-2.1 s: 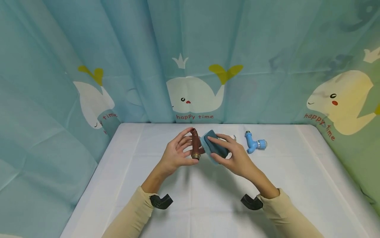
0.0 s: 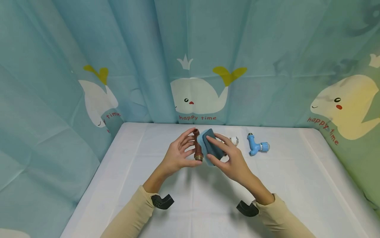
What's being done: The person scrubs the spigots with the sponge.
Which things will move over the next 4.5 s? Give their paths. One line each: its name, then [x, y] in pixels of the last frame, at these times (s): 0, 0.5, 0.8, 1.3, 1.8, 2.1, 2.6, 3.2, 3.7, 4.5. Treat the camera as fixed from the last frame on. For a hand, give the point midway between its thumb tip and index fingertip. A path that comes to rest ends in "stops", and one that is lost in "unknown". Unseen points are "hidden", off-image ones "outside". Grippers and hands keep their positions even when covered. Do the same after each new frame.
brown spigot: [198, 146] [198, 146] [199, 146] [204, 155] [205, 158] [202, 153] [202, 160] [204, 157] [199, 147] [197, 148]
blue sponge with dark handle: [211, 146] [217, 146] [224, 143] [216, 137] [212, 139] [212, 137] [210, 148] [212, 139] [227, 133] [235, 143]
left hand: [198, 144] [198, 145] [199, 146] [204, 152] [207, 156] [203, 150] [203, 151] [206, 157] [198, 147] [195, 146]
right hand: [210, 147] [213, 148] [221, 144] [211, 145] [210, 141] [210, 143] [207, 156] [208, 148] [223, 140] [232, 149]

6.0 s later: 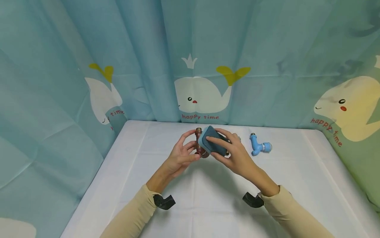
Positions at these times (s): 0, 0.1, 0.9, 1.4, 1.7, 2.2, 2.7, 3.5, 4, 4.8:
brown spigot: [200, 143] [198, 140] [200, 150] [195, 140] [196, 139] [199, 140] [203, 148] [208, 156] [204, 149] [194, 134]
blue sponge with dark handle: [214, 141] [212, 141] [208, 140] [213, 146] [214, 145] [210, 142] [216, 135] [220, 136] [221, 136] [210, 144]
left hand: [198, 142] [197, 141] [200, 141] [193, 139] [193, 137] [199, 141] [202, 146] [208, 158] [203, 151] [192, 135]
right hand: [208, 149] [208, 148] [207, 146] [208, 149] [209, 149] [209, 147] [210, 142] [217, 136] [218, 133] [207, 147]

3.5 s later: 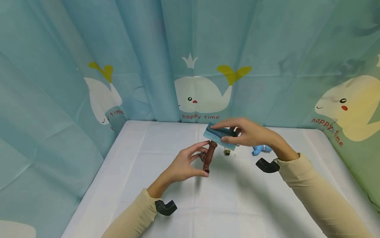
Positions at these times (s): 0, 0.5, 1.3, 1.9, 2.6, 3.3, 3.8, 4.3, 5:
brown spigot: [209, 157] [205, 150] [195, 134] [193, 135] [192, 135] [191, 136] [191, 142] [186, 152] [201, 148]
blue sponge with dark handle: [221, 136] [222, 136] [211, 144] [214, 143] [222, 141] [229, 144] [230, 148] [229, 151] [220, 145]
left hand: [209, 159] [203, 152] [192, 136] [189, 133] [191, 134] [194, 138] [195, 145] [183, 142] [197, 143]
right hand: [217, 136] [219, 134] [208, 148] [209, 148] [219, 144] [226, 147] [228, 151] [227, 154] [218, 150]

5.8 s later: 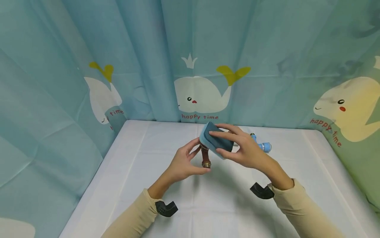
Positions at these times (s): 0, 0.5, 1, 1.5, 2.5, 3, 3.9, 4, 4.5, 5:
brown spigot: [205, 155] [206, 156] [202, 157] [200, 144] [204, 151] [208, 153] [207, 163] [207, 162] [207, 165] [206, 167]
blue sponge with dark handle: [217, 139] [222, 136] [217, 142] [224, 144] [225, 161] [225, 148] [225, 146] [223, 146] [217, 146] [211, 148]
left hand: [207, 153] [208, 160] [205, 157] [202, 149] [207, 153] [209, 157] [206, 164] stops
right hand: [217, 141] [218, 139] [217, 146] [221, 146] [221, 156] [220, 147] [220, 150] [220, 149] [215, 151] [209, 152]

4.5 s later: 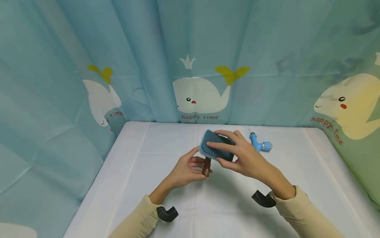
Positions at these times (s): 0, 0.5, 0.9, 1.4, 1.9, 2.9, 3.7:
brown spigot: [207, 166] [205, 168] [206, 160] [195, 139] [199, 137] [201, 140] [202, 141]
blue sponge with dark handle: [216, 146] [210, 149] [223, 141] [270, 138] [309, 153] [309, 155] [301, 145]
left hand: [207, 161] [206, 162] [204, 161] [198, 141] [202, 140] [206, 138] [190, 136]
right hand: [214, 151] [209, 152] [219, 149] [266, 141] [305, 150] [306, 152] [299, 141]

